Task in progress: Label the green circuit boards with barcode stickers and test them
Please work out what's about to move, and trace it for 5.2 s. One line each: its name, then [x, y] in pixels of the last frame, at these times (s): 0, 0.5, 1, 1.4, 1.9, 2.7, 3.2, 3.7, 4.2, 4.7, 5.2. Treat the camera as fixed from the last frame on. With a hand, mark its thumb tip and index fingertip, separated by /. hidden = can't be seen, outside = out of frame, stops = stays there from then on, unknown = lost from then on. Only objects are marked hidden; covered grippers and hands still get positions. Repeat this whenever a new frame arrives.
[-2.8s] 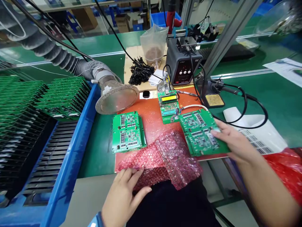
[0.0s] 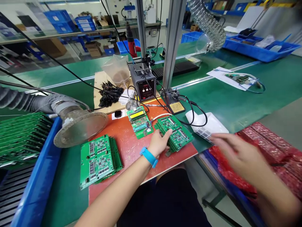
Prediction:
stack of green circuit boards: [173, 133] [171, 135] [144, 167] [156, 160] [152, 157] [152, 161] [148, 179] [148, 179] [143, 184] [145, 183] [146, 181]
white test cable: [163, 115] [163, 115] [169, 120] [172, 118] [165, 119] stops

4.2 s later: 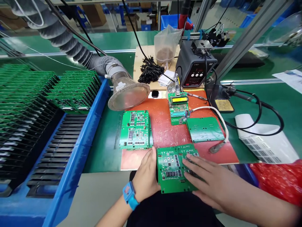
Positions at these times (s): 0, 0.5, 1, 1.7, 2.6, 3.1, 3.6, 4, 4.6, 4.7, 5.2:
stack of green circuit boards: [178, 168] [181, 169] [179, 167] [179, 170] [179, 166] [177, 164] [179, 167] [178, 167] [209, 125] [206, 125] [212, 126]
right hand: [193, 190]/[184, 176] [186, 157]/[177, 147] [207, 156]/[192, 130] [196, 190]/[182, 177] [201, 159]/[187, 134] [185, 180]/[175, 163] [197, 161]/[182, 158] [178, 164]/[171, 149] [215, 135]/[207, 109] [212, 135]/[207, 110] [183, 178]/[176, 171]

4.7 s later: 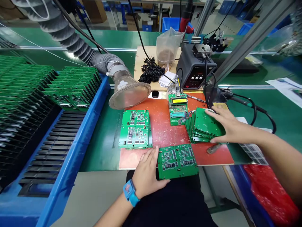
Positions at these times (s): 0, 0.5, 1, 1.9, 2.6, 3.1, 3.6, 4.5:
stack of green circuit boards: [205, 126] [211, 127] [211, 127] [210, 128] [198, 128] stops
stack of green circuit boards: [135, 129] [135, 129] [135, 129] [135, 129] [142, 138] [149, 151] [152, 152] [154, 153]
left hand: [166, 179]/[159, 146] [166, 183]/[159, 146] [167, 185]/[159, 147] [136, 181]/[122, 155] [135, 145]/[133, 135] [137, 168]/[144, 172] [148, 166]/[134, 140] [144, 176]/[144, 165]
right hand: [210, 136]/[206, 111] [181, 177]/[175, 170] [201, 173]/[185, 170] [211, 147]/[201, 123] [146, 130]/[143, 124] [153, 166]/[149, 151] [169, 138]/[163, 134] [147, 129]/[141, 110]

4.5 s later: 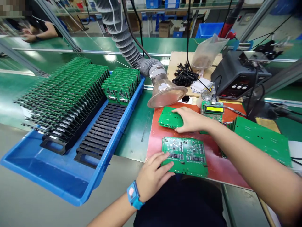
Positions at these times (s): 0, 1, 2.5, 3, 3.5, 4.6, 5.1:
stack of green circuit boards: [185, 156] [183, 159] [186, 154] [176, 118] [175, 116] [179, 117] [179, 117]
left hand: [172, 174]/[174, 164] [171, 172]/[165, 155] [169, 157]/[172, 152] [170, 132]/[169, 136] [171, 171]/[174, 158] [161, 146]/[161, 139] [173, 161]/[176, 155]
right hand: [177, 131]/[173, 112] [209, 157]/[194, 152] [202, 125]/[202, 95] [185, 172]/[175, 144] [182, 130]/[176, 108] [188, 162]/[177, 133] [182, 129]/[180, 109]

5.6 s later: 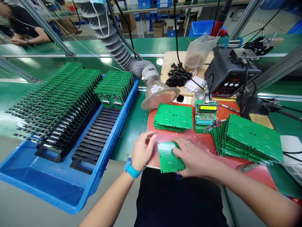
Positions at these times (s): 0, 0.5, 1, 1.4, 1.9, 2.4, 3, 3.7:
stack of green circuit boards: [174, 118] [169, 117] [176, 122] [175, 145] [173, 138] [173, 140] [174, 146] [174, 143]
left hand: [155, 137]/[156, 134] [158, 107]/[163, 115] [169, 123]/[165, 116] [168, 170]/[146, 128] [151, 138]/[148, 124] [166, 161]/[149, 129] [170, 144]/[168, 137] [249, 133]/[242, 132]
right hand: [181, 174]/[177, 159] [172, 128]/[175, 114] [181, 122]/[180, 115] [184, 162]/[191, 127] [180, 161]/[194, 124] [181, 153]/[192, 125] [182, 145]/[181, 137] [272, 136]/[252, 138]

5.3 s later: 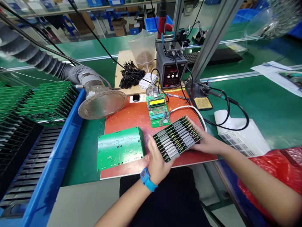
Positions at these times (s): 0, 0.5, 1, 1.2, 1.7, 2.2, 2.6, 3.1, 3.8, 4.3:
stack of green circuit boards: [176, 139] [179, 143] [179, 143] [180, 144] [182, 147] [180, 145] [181, 141] [179, 138] [162, 138] [162, 138]
barcode sticker sheet: [241, 135] [241, 135] [241, 135] [241, 135] [241, 135] [241, 135] [241, 135] [241, 135] [241, 135] [257, 137]
left hand: [175, 156]/[148, 136] [178, 162]/[146, 138] unknown
right hand: [187, 149]/[187, 116] [190, 152]/[192, 120] [188, 153]/[196, 121] [189, 153]/[194, 124] [189, 157]/[196, 133] [188, 154]/[191, 121] [190, 151]/[186, 125] [182, 138]/[176, 137] [194, 138]/[190, 134] outside/[301, 161]

